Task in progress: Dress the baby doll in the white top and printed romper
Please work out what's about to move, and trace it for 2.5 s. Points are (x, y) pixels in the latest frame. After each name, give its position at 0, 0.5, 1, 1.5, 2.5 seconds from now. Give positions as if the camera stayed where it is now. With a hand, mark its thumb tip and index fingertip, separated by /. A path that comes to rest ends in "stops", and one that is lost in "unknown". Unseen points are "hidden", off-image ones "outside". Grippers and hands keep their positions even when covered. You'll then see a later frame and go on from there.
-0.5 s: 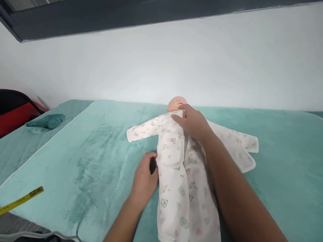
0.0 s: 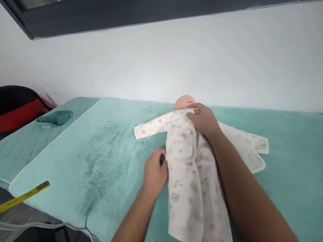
printed white romper: (189, 163) (191, 165) (191, 170) (195, 175) (195, 175)
baby doll: (190, 147) (190, 148) (189, 151) (193, 160) (193, 160)
left hand: (166, 158)/(167, 159) (166, 170)/(168, 178) (166, 171)/(168, 167) (167, 168)/(170, 166) (161, 167)/(167, 171)
right hand: (190, 116)/(187, 109) (193, 116)/(189, 108) (198, 115)/(195, 113) (211, 185)/(201, 179) (204, 173)/(201, 173)

